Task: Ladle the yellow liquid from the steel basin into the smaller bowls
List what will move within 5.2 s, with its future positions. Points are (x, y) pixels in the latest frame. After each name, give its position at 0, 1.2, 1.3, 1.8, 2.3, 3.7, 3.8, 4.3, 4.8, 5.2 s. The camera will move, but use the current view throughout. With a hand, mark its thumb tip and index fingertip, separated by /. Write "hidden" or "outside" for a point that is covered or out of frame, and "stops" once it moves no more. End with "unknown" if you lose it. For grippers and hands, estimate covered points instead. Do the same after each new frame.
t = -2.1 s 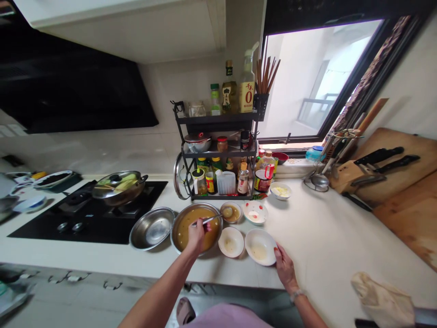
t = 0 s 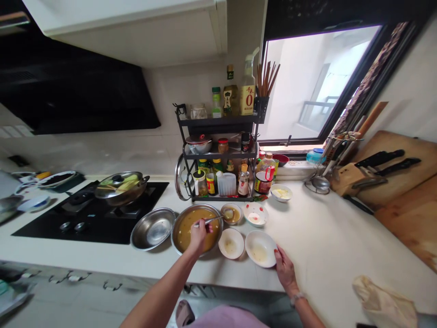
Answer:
small steel ladle: (214, 219) (188, 231) (191, 227) (215, 220) (214, 219) (194, 226) (199, 221) (219, 220) (214, 217) (211, 218)
left hand: (205, 218)/(209, 220) (182, 243)/(184, 237) (185, 245)/(186, 237) (210, 224)/(214, 224) (207, 218)/(211, 220) (187, 239)/(190, 233) (191, 233)/(195, 228) (216, 220)/(220, 224) (205, 217)/(209, 218) (200, 218)/(204, 218)

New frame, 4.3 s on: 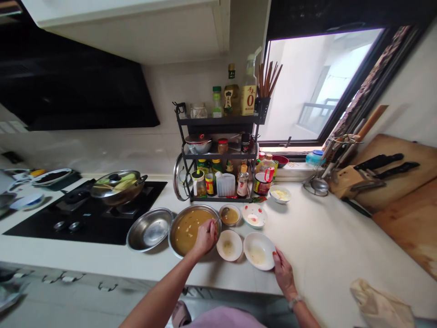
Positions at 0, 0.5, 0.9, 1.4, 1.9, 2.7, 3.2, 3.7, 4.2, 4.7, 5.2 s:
small steel ladle: (218, 221) (213, 218) (210, 219) (186, 226) (196, 221) (215, 218) (210, 219) (189, 225) (186, 225) (216, 219) (214, 218)
left hand: (215, 222)/(218, 225) (203, 218)/(207, 219) (198, 219)/(202, 219) (177, 233)/(180, 231) (185, 230)/(190, 227) (206, 217)/(209, 220) (199, 220)/(203, 219) (176, 228)/(180, 228) (179, 242)/(182, 234) (212, 223)/(216, 222) (205, 218)/(209, 220)

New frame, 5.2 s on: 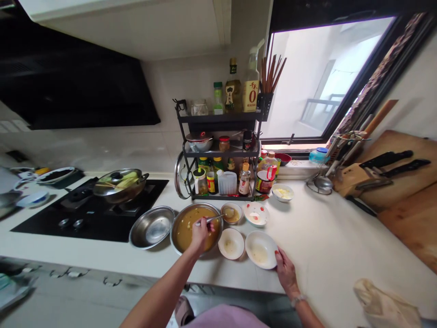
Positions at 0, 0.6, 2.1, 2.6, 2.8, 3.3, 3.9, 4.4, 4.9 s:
small steel ladle: (216, 217) (209, 218) (220, 221) (215, 218) (214, 219) (197, 221) (186, 227) (217, 217) (218, 219)
left hand: (207, 216)/(210, 218) (199, 218)/(204, 217) (218, 223)/(220, 223) (206, 218)/(210, 219) (204, 218)/(208, 219) (185, 223)/(188, 223) (179, 241)/(182, 234) (213, 221)/(217, 221) (209, 216)/(213, 218)

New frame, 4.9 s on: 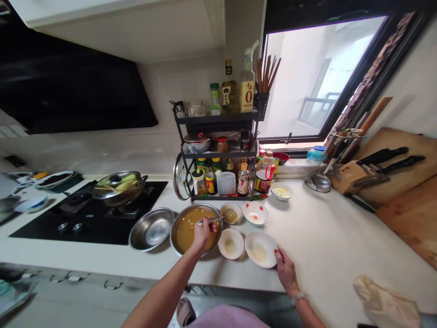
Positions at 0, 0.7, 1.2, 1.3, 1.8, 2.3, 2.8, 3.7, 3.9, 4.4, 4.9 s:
small steel ladle: (217, 220) (208, 218) (187, 227) (188, 227) (211, 218) (218, 219) (212, 218) (184, 226) (190, 225) (218, 219) (216, 219)
left hand: (208, 217)/(213, 219) (195, 219)/(199, 219) (180, 237)/(183, 233) (182, 242)/(184, 235) (207, 224)/(210, 221) (211, 217)/(215, 220) (203, 217)/(207, 218) (177, 244)/(181, 236) (182, 237)/(185, 231) (215, 221)/(219, 223) (207, 217)/(211, 220)

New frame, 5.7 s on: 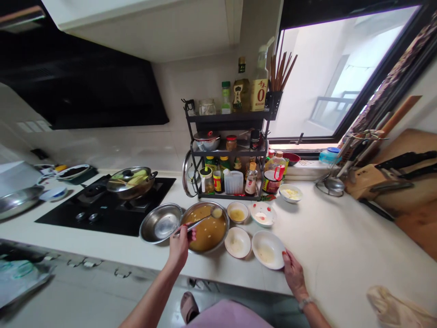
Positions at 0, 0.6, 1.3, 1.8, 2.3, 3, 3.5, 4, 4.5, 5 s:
small steel ladle: (199, 221) (205, 220) (227, 218) (220, 217) (201, 222) (208, 218) (228, 218) (222, 218) (204, 220) (193, 227)
left hand: (189, 223)/(193, 223) (198, 232)/(202, 227) (220, 216)/(223, 220) (211, 216)/(215, 217) (190, 223)/(193, 223) (200, 228)/(204, 224) (226, 219)/(229, 222) (214, 216)/(217, 218) (192, 221)/(195, 222) (188, 244)/(190, 236)

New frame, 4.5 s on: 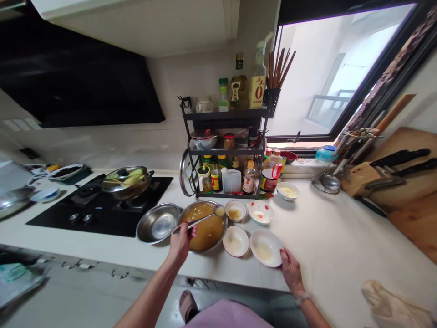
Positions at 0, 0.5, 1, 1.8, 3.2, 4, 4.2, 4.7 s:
small steel ladle: (201, 220) (191, 227) (200, 225) (221, 216) (227, 219) (210, 214) (198, 218) (196, 223)
left hand: (190, 221)/(193, 221) (186, 244)/(187, 236) (190, 234)/(195, 230) (218, 218)/(223, 218) (222, 219)/(226, 222) (199, 214)/(202, 216) (187, 220)/(191, 220) (189, 241)/(193, 233)
right hand: (282, 251)/(276, 247) (281, 250)/(276, 249) (285, 241)/(282, 235) (242, 204)/(244, 206) stops

